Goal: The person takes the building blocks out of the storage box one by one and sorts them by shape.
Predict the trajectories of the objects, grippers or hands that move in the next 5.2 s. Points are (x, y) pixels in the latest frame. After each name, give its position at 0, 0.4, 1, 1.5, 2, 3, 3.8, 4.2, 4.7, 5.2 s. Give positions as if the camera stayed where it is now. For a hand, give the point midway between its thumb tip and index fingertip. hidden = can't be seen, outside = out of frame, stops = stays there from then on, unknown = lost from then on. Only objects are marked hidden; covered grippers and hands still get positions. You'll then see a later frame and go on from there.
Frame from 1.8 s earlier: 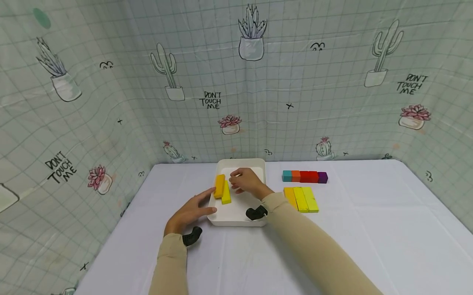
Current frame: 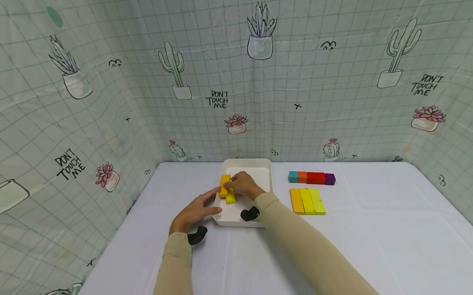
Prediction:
orange-yellow rectangular block: (225, 185) (227, 186) (232, 185) (234, 178) (239, 175) (249, 172) (259, 177) (267, 180) (281, 181) (298, 181)
right hand: (230, 181) (231, 183) (237, 180) (239, 172) (243, 170) (254, 165) (264, 169) (271, 171) (285, 173) (301, 173)

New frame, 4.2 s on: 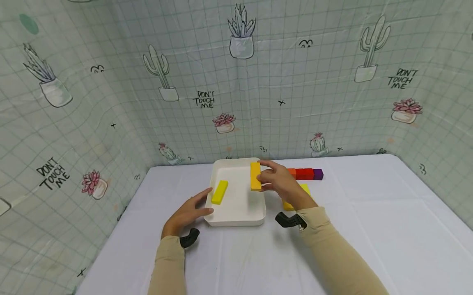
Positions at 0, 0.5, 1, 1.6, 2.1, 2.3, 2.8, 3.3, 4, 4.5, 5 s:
orange-yellow rectangular block: (256, 176) (270, 177) (285, 175) (303, 179) (313, 186) (314, 188) (316, 193) (316, 195) stops
right hand: (259, 168) (273, 169) (289, 168) (304, 170) (313, 176) (316, 179) (317, 186) (316, 187) (316, 189) (317, 186) (304, 175)

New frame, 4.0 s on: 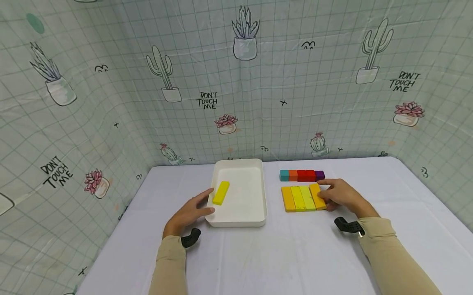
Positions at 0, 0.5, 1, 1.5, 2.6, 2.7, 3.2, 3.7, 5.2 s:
bright yellow rectangular block: (221, 193) (221, 193) (221, 193) (221, 193) (221, 193) (221, 193) (221, 193) (221, 192) (226, 184)
right hand: (317, 189) (319, 185) (306, 176) (279, 175) (234, 183) (232, 184) (229, 184) (227, 186) (231, 177)

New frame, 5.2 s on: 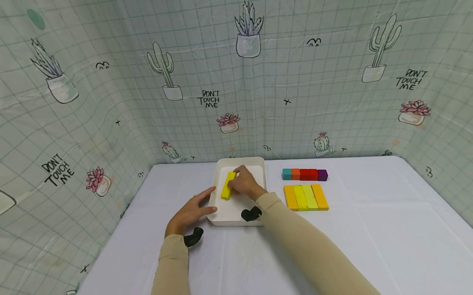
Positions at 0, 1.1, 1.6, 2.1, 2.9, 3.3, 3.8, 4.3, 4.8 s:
bright yellow rectangular block: (228, 185) (232, 178) (237, 174) (245, 171) (268, 171) (282, 170) (300, 169) (316, 173) (327, 182)
right hand: (233, 178) (236, 170) (241, 165) (249, 162) (272, 162) (286, 161) (304, 158) (318, 162) (327, 171)

